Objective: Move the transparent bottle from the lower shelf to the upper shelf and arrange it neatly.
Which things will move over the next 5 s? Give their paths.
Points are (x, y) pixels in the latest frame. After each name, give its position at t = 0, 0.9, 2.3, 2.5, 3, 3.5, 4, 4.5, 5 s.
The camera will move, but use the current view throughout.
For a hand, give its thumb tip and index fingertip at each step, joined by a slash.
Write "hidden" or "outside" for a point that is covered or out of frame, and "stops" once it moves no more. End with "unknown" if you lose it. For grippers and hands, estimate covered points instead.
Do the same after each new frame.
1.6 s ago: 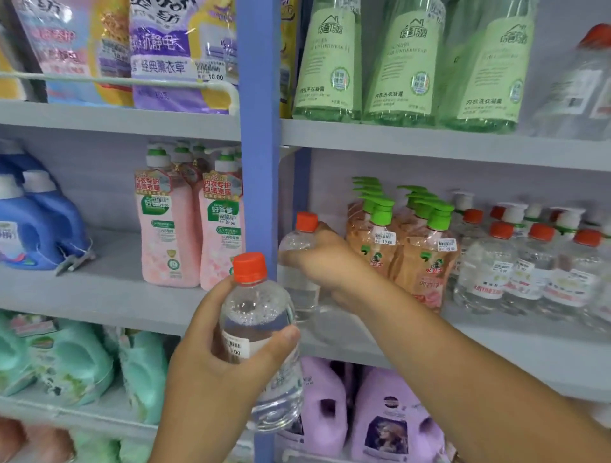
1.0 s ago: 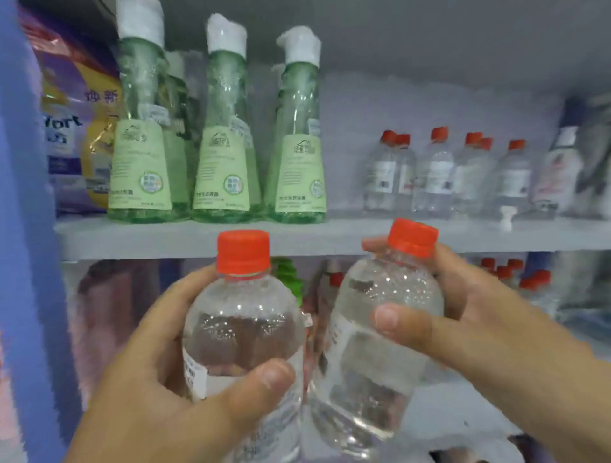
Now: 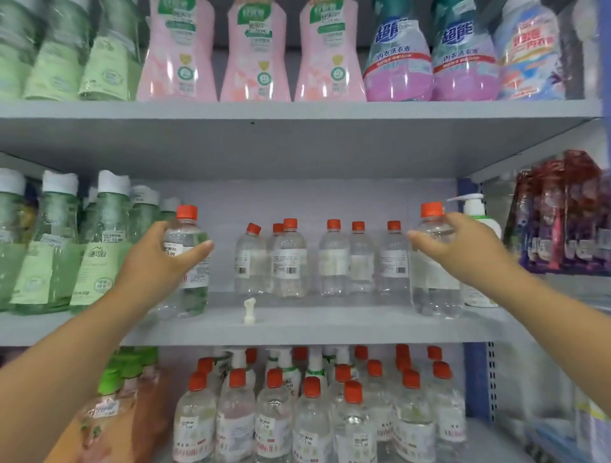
clear bottle with red cap: (185, 264) (197, 239) stops
clear bottle with red cap: (436, 263) (392, 267) stops
clear bottle with red cap: (289, 260) (289, 260) (289, 260) (289, 260) (289, 260) (289, 260) (289, 260) (303, 260) (290, 262)
left hand: (215, 241)/(186, 226) (268, 209)/(266, 203) (259, 241)/(254, 241) (264, 236)/(248, 234) (262, 235)/(248, 233) (255, 240)/(248, 238) (289, 225)/(282, 210) (306, 221)/(304, 213) (310, 242)/(300, 219)
right hand: (407, 232)/(429, 231) (325, 211)/(334, 197) (270, 233)/(281, 237) (273, 234)/(281, 237) (266, 231)/(283, 237) (271, 233)/(282, 236) (313, 225)/(322, 221) (329, 250)/(327, 235) (319, 246)/(336, 234)

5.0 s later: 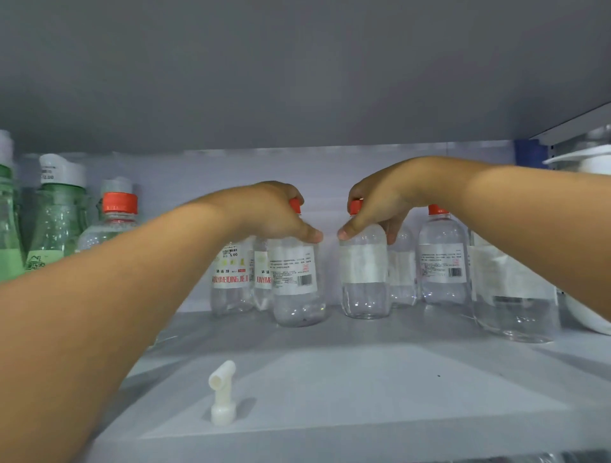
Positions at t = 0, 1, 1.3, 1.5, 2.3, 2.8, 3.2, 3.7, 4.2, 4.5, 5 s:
clear bottle with red cap: (516, 282) (516, 282) (516, 282) (516, 282) (516, 282) (516, 282) (516, 282) (516, 282) (501, 258) (491, 261) (246, 262)
clear bottle with red cap: (296, 267) (288, 269) (280, 269) (278, 270) (274, 272) (297, 269) (314, 267) (313, 267) (333, 266) stops
clear bottle with red cap: (364, 263) (339, 261) (336, 262) (334, 264) (317, 263) (311, 270) stops
clear bottle with red cap: (402, 264) (402, 264) (402, 264) (402, 264) (402, 264) (392, 260) (364, 261) (357, 261) (364, 259) stops
left hand: (325, 234)/(306, 201) (320, 218)/(308, 214) (298, 217)/(284, 213) (284, 216)/(289, 211) (276, 221)/(289, 215) (305, 216)/(319, 206) (319, 212)/(333, 201) (335, 223)/(326, 210) (355, 233)/(343, 203) (361, 174)/(347, 172) (304, 218)/(264, 208)
right hand: (338, 239)/(358, 221) (318, 224)/(339, 221) (324, 221)/(336, 226) (320, 220)/(335, 221) (303, 224)/(320, 231) (376, 217)/(402, 212) (361, 219)/(368, 223) (347, 215)/(366, 215) (437, 198)/(466, 203) (439, 205)/(479, 198) (347, 148)/(370, 166)

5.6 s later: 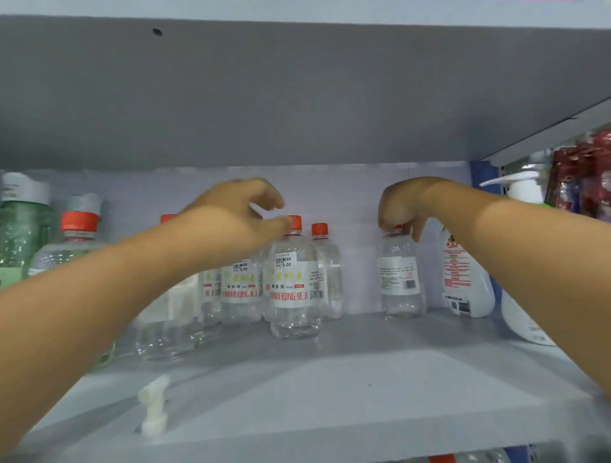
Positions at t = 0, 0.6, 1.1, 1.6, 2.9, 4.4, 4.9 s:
clear bottle with red cap: (294, 280) (304, 279) (302, 279) (303, 278) (408, 270) (400, 270) (400, 280)
clear bottle with red cap: (401, 270) (365, 272) stops
left hand: (295, 218)/(287, 194) (323, 255)/(306, 218) (311, 262)/(299, 233) (310, 261)/(298, 233) (235, 154)/(243, 153) (329, 230)/(316, 232) (330, 234)/(324, 234)
right hand: (390, 231)/(397, 232) (339, 228)/(367, 234) (345, 232)/(359, 238) (346, 231)/(355, 235) (398, 249)/(391, 221) (390, 226)/(393, 230) (351, 240)/(355, 223)

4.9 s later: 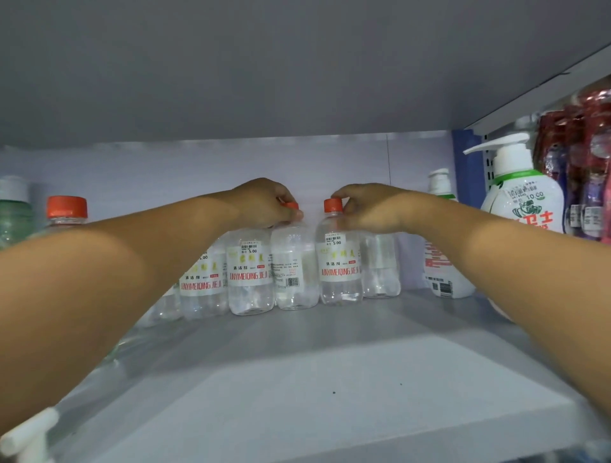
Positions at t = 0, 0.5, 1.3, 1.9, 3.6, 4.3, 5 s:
clear bottle with red cap: (380, 258) (380, 258) (380, 258) (380, 258) (382, 252) (379, 250) (375, 246)
left hand: (303, 214)/(296, 214) (290, 226)/(293, 210) (297, 211)/(286, 216) (306, 212)/(279, 223) (301, 219)/(294, 211) (303, 227)/(291, 208) (225, 198)/(221, 190)
right hand: (324, 220)/(331, 202) (334, 249)/(326, 204) (331, 237)/(326, 200) (331, 238)/(326, 198) (368, 215)/(368, 213) (363, 218)/(375, 217) (328, 201)/(345, 175)

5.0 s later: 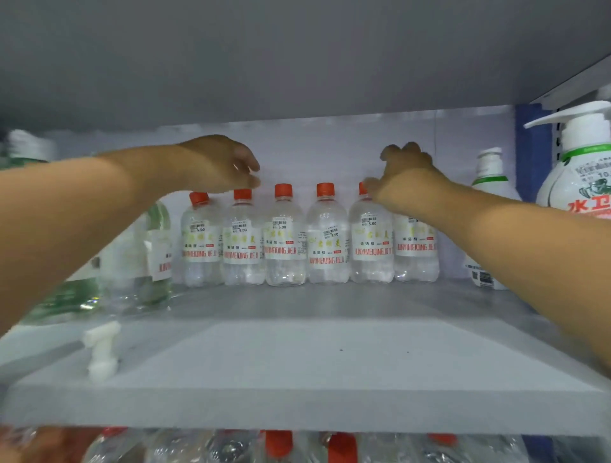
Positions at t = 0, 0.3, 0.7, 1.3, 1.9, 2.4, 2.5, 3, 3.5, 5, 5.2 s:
clear bottle with red cap: (65, 291) (65, 291) (65, 291) (83, 246) (174, 242) (178, 241) (177, 241) stops
clear bottle with red cap: (138, 256) (138, 256) (138, 256) (210, 243) (219, 241) (231, 241) (230, 241) (233, 240) (233, 241) (223, 240) (226, 236)
left hand: (263, 176)/(261, 169) (130, 137)/(140, 126) (53, 218)/(36, 186) (92, 246)/(93, 207) (188, 247)/(177, 224) (185, 263)/(176, 241) (184, 264)/(176, 241) (182, 266)/(175, 241) (181, 260)/(176, 237) (182, 250)/(154, 222) (181, 186)/(151, 155)
right hand: (363, 182)/(383, 156) (274, 239)/(269, 186) (233, 222)/(248, 190) (173, 233)/(210, 211) (178, 227)/(208, 210) (201, 264)/(242, 224) (201, 264)/(233, 238) (210, 274)/(239, 250) (200, 269)/(238, 248) (184, 263)/(237, 233) (285, 173)/(305, 117)

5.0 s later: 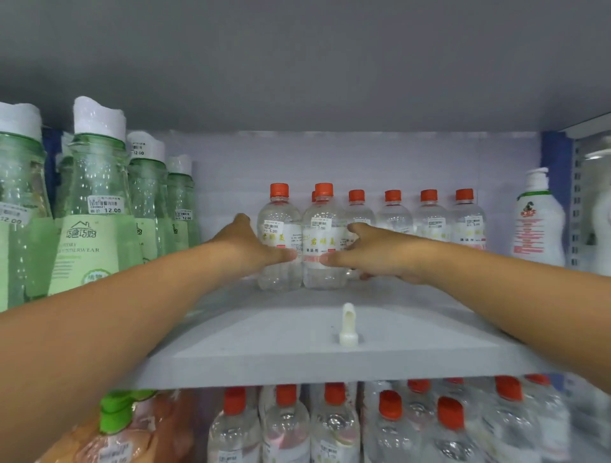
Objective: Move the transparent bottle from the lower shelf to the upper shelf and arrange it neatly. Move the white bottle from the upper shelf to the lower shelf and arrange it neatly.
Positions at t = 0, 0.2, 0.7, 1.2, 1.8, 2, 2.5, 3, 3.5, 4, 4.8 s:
white and pink pump bottle: hidden outside outside (548, 236) outside outside outside outside outside stops
white and pink pump bottle: (538, 224) (538, 224) (538, 224) (554, 230) (610, 230) outside outside outside outside outside hidden
clear bottle with red cap: (391, 432) (391, 432) (391, 432) (391, 432) (391, 432) (391, 432) (391, 432) (391, 432) (391, 432) (392, 444) outside
clear bottle with red cap: (452, 436) (452, 436) (452, 436) (452, 436) (452, 436) (452, 436) (452, 436) (452, 436) (452, 436) outside outside
left hand: (298, 248)/(252, 221) (343, 194)/(293, 165) outside/(561, 223) (556, 237)/(506, 226) (610, 240)/(555, 229) outside outside outside outside (423, 460)/(379, 412) outside
right hand: (314, 259)/(334, 233) (465, 191)/(468, 147) outside (574, 203)/(578, 204) outside/(603, 225) outside outside outside outside outside/(458, 439) outside

